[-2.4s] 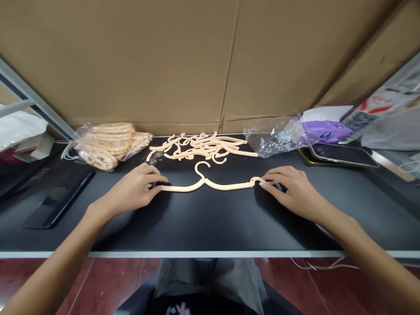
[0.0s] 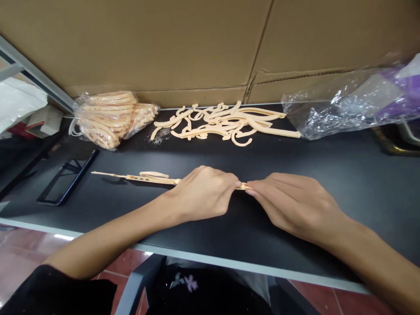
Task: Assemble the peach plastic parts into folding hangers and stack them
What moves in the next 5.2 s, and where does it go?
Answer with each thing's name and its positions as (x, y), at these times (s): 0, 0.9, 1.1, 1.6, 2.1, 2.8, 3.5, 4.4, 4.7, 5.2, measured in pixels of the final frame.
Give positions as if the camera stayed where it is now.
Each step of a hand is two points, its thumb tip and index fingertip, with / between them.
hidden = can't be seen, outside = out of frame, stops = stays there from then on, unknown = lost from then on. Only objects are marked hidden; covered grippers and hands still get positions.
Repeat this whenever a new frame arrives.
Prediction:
peach folding hanger: (180, 182) (178, 185) (179, 185) (177, 185) (177, 186) (178, 188) (177, 189) (176, 185) (175, 185) (192, 181)
notched peach hanger end piece: hidden (287, 186) (326, 184) (290, 180) (293, 189) (287, 182) (285, 180) (289, 183) (287, 179) (301, 155)
left hand: (231, 185)/(226, 197) (235, 185)/(231, 198) (235, 186)/(231, 198) (232, 182)/(229, 196) (230, 180)/(226, 197) (229, 188)/(230, 205) (228, 190)/(225, 204) (238, 191)/(227, 205) (237, 189)/(227, 204) (218, 193)/(230, 184)
right hand: (254, 193)/(246, 196) (290, 167)/(277, 152) (281, 170)/(277, 155) (255, 183)/(251, 183) (257, 185)/(247, 184) (253, 190)/(247, 191) (253, 188)/(252, 194) (257, 191)/(258, 204) (253, 188)/(256, 202) (263, 174)/(274, 187)

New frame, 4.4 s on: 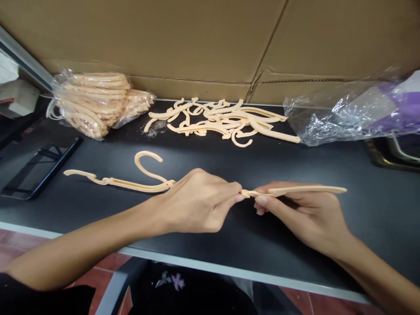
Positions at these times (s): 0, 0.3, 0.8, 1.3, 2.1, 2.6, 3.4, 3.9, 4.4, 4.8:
peach folding hanger: (171, 185) (170, 185) (189, 181) (200, 189) (195, 161) (198, 161) (197, 161) (197, 161) (193, 184) (212, 207)
notched peach hanger end piece: (292, 190) (292, 186) (306, 162) (284, 174) (268, 161) (280, 187) (288, 191) (288, 191) (282, 183) (278, 176)
left hand: (239, 195)/(225, 209) (238, 193)/(225, 208) (218, 197)/(232, 188) (139, 176)/(142, 161) (141, 178)/(128, 186) (139, 180)/(130, 186) (124, 226)/(127, 194) (126, 208)/(122, 178) (153, 188)/(148, 175) (170, 222)/(171, 203)
right hand: (257, 197)/(258, 210) (255, 193)/(256, 208) (266, 179)/(274, 192) (274, 196)/(289, 208) (275, 200)/(265, 173) (271, 193)/(271, 178) (278, 250)/(286, 213) (280, 232)/(288, 200) (265, 188)/(268, 183) (266, 190)/(266, 181)

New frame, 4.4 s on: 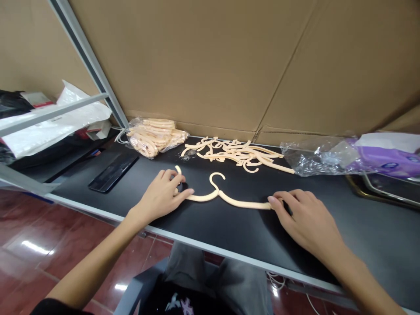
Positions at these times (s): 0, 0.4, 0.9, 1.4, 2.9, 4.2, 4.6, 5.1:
peach folding hanger: (218, 192) (232, 209) (226, 196) (225, 205) (232, 166) (246, 191) (239, 174) (240, 167)
notched peach hanger end piece: (283, 197) (280, 193) (254, 206) hidden (245, 242) (270, 175) (268, 176) (261, 178)
left hand: (190, 191)/(185, 184) (203, 214)/(203, 203) (200, 205)/(206, 207) (199, 207)/(209, 206) (218, 172)/(219, 167) (230, 193)/(231, 201) (226, 178)/(227, 185) (247, 181)/(245, 175)
right hand: (272, 201)/(274, 200) (272, 202)/(273, 198) (256, 218)/(252, 206) (261, 216)/(248, 213) (245, 213)/(242, 186) (284, 170)/(288, 159) (283, 173)/(294, 174) (277, 175)/(290, 180)

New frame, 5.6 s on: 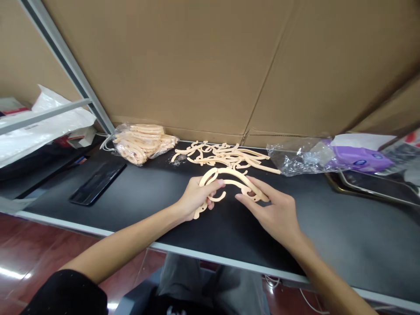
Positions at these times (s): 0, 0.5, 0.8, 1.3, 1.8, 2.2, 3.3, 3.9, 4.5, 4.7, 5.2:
peach folding hanger: (220, 176) (221, 182) (220, 183) (230, 185) (231, 187) (233, 187) (240, 184) (240, 205) (292, 198) (306, 197) (312, 197)
left hand: (226, 181)/(224, 189) (223, 171)/(227, 182) (223, 167)/(231, 180) (221, 167)/(234, 183) (231, 193)/(228, 186) (234, 191)/(229, 183) (227, 188)/(227, 181) (234, 219)/(238, 195) (230, 212)/(234, 190) (231, 214)/(234, 194) (225, 208)/(231, 196)
right hand: (241, 193)/(245, 180) (230, 192)/(226, 200) (229, 194)/(222, 199) (239, 187)/(221, 179) (243, 184)/(227, 186) (247, 179)/(226, 183) (253, 184)/(236, 192) (243, 218)/(238, 196) (302, 218)/(293, 197) (320, 215)/(309, 196) (255, 178)/(249, 167)

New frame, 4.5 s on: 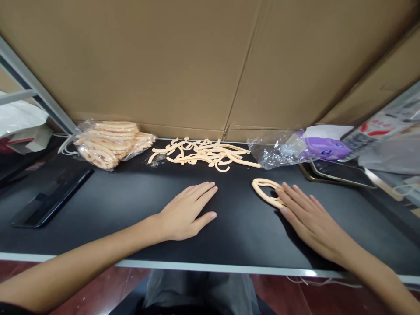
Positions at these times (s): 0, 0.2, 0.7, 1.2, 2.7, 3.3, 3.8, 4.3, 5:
peach folding hanger: (272, 192) (285, 189) (290, 190) stops
long peach hanger arm: (245, 163) (245, 163) (245, 163) (235, 163) (212, 185) (206, 186) (199, 183) stops
left hand: (214, 215)/(217, 190) (215, 216)/(217, 194) (209, 211)/(215, 197) (196, 193)/(202, 183) (191, 179)/(192, 181) (187, 180)/(187, 182) (169, 162)/(170, 164) (189, 181)/(193, 171) (184, 171)/(186, 175)
right hand: (282, 211)/(273, 190) (297, 206)/(287, 188) (237, 176)/(231, 165) (239, 166)/(233, 163) (226, 177)/(225, 180) (228, 176)/(226, 179) (228, 175)/(226, 175) (226, 177)/(225, 180) (214, 185)/(211, 176)

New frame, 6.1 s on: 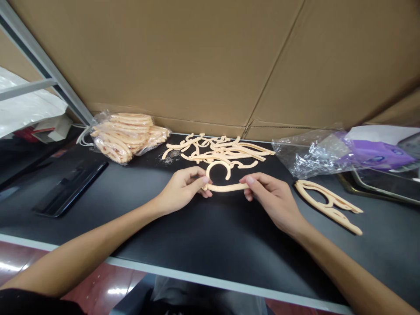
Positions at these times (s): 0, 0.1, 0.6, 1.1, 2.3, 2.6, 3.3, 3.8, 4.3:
long peach hanger arm: (231, 187) (234, 188) (249, 194) (249, 192) (256, 193) (255, 192) (255, 192) (257, 194) (260, 197)
peach hanger hook: (217, 166) (218, 167) (222, 166) (211, 158) (201, 164) (206, 169) (207, 168) (212, 175) (208, 176)
left hand: (214, 178)/(210, 184) (216, 180)/(212, 185) (218, 183)/(216, 190) (213, 175)/(211, 179) (218, 188)/(219, 191) (218, 192)/(218, 198) (215, 190)/(220, 196) (216, 195)/(222, 201) (214, 194)/(218, 201)
right hand: (244, 177)/(239, 183) (244, 178)/(239, 177) (225, 198)/(221, 192) (231, 192)/(226, 187) (233, 194)/(230, 191) (234, 195)/(231, 192) (234, 195)/(232, 193) (238, 202)/(233, 199) (231, 202)/(229, 202)

